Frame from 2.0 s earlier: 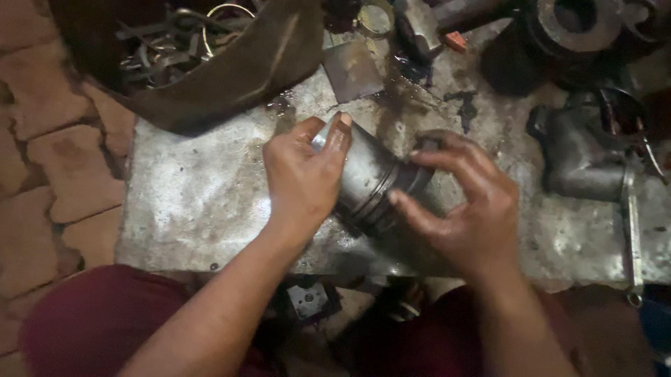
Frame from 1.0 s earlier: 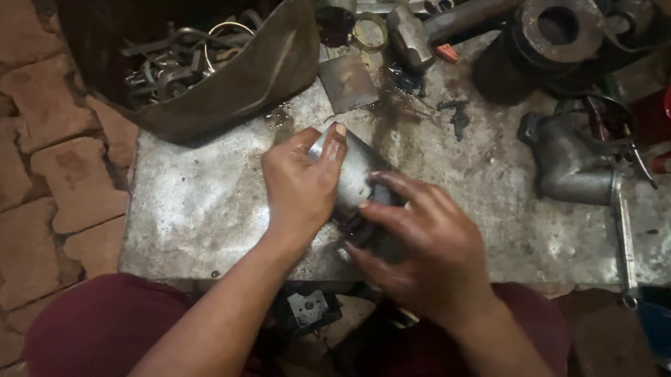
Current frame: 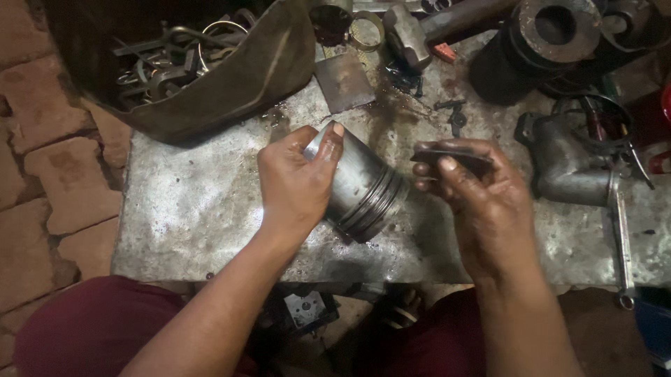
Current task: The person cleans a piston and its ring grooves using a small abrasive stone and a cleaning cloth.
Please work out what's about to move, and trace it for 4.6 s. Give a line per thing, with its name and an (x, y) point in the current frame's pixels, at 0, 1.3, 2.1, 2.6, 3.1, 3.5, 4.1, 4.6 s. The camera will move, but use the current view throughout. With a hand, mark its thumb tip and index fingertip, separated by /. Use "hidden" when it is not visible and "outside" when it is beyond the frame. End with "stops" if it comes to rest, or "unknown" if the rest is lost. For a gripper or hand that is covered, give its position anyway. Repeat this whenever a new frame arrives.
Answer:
small dark abrasive piece: (452, 162) (402, 189) (430, 173) (415, 201) (421, 186) (419, 183) (400, 210) (413, 192)
right hand: (443, 167)/(447, 154) (426, 192)/(405, 178) (422, 185)/(423, 170) (416, 223)/(404, 192) (428, 200)/(422, 190) (424, 192)/(412, 179) (399, 199)/(390, 193) (404, 191)/(391, 182)

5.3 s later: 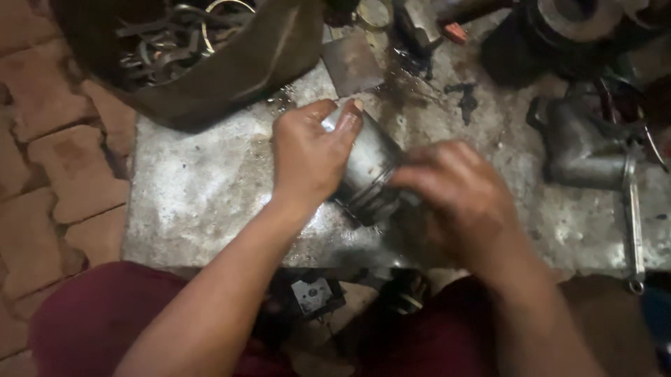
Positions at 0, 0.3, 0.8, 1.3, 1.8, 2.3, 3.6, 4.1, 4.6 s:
small dark abrasive piece: (407, 193) (391, 203) (396, 203) (419, 183) (431, 170) (422, 173) (396, 206) (395, 207) (432, 177)
left hand: (356, 111)/(344, 135) (355, 109)/(341, 134) (357, 109)/(345, 133) (355, 111)/(348, 133) (367, 106)/(350, 136) (361, 107)/(351, 128) (360, 110)/(351, 125) (367, 111)/(354, 127) (366, 107)/(358, 131)
right hand: (425, 185)/(397, 175) (416, 201)/(396, 184) (417, 197)/(391, 188) (432, 184)/(408, 167) (428, 174)/(411, 148) (424, 180)/(399, 157) (398, 203)/(387, 189) (405, 202)/(386, 194) (448, 179)/(435, 162)

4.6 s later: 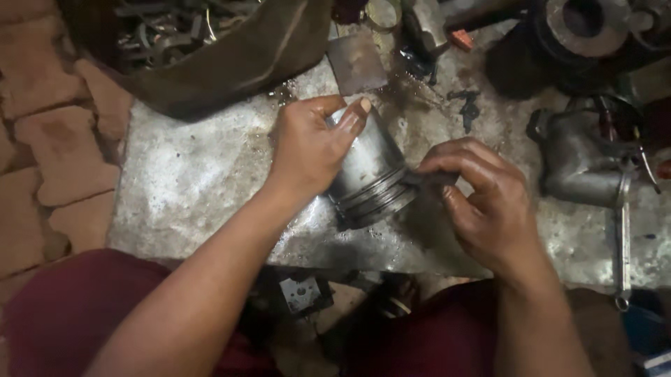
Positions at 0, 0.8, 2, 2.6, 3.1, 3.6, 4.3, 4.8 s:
small dark abrasive piece: (428, 179) (381, 218) (428, 170) (404, 214) (408, 207) (418, 193) stops
left hand: (366, 105)/(357, 129) (365, 103)/(348, 128) (367, 128)/(359, 148) (373, 126)/(361, 145) (372, 124)/(358, 147) (375, 126)/(361, 134) (381, 124)/(360, 131) (379, 128)/(358, 136)
right hand: (443, 182)/(432, 164) (400, 211)/(372, 192) (433, 179)/(426, 165) (412, 196)/(390, 191) (402, 199)/(383, 185) (412, 192)/(399, 177) (419, 186)/(395, 174) (442, 202)/(419, 178)

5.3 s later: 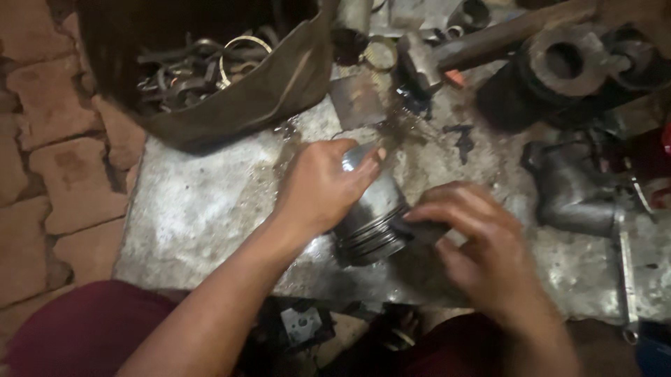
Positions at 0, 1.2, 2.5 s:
small dark abrasive piece: (421, 228) (412, 230) (395, 255)
left hand: (379, 161)/(352, 174) (377, 154)/(363, 162) (375, 147)/(356, 161)
right hand: (436, 234)/(415, 211) (421, 234)/(397, 217) (412, 239)/(382, 219)

